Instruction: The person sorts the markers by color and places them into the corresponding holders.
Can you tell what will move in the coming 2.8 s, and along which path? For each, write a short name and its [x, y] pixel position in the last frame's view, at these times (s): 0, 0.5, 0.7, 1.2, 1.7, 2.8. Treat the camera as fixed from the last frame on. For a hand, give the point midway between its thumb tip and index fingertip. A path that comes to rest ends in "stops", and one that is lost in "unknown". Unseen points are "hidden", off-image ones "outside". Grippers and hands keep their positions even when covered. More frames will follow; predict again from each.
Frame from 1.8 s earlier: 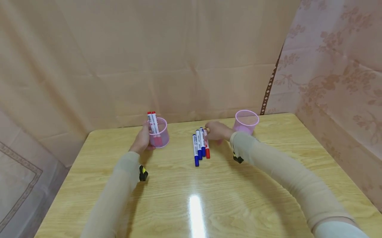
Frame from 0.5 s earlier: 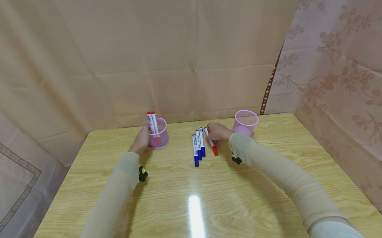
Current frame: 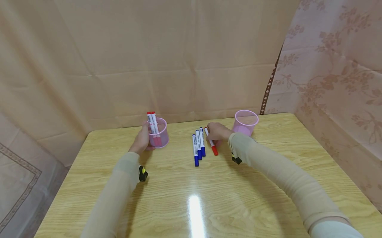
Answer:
red-capped white marker: [211, 141] [212, 141] [212, 140] [207, 134] [203, 131] [174, 125]
right hand: [208, 137] [209, 136] [207, 134] [201, 128] [197, 126] [169, 114]

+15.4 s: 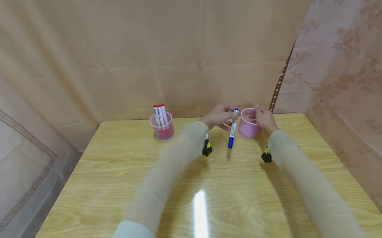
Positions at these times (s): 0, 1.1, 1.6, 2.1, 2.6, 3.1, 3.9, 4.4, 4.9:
blue-capped white marker: [233, 128] [245, 118] [247, 104] [247, 106] [247, 110] [247, 114] [251, 119] stops
left hand: [239, 117] [247, 105] [246, 88] [248, 92] [250, 96] [251, 100] [255, 107] stops

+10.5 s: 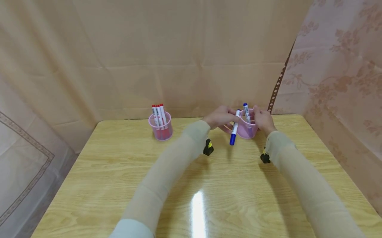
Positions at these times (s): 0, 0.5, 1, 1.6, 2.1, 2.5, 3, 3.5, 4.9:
blue-capped white marker: [235, 127] [244, 113] [247, 107] [246, 102] [244, 106] [245, 109] [246, 115] [247, 117] [246, 121]
left hand: [240, 121] [245, 101] [245, 94] [243, 88] [242, 92] [243, 96] [245, 102] [247, 103] [251, 109]

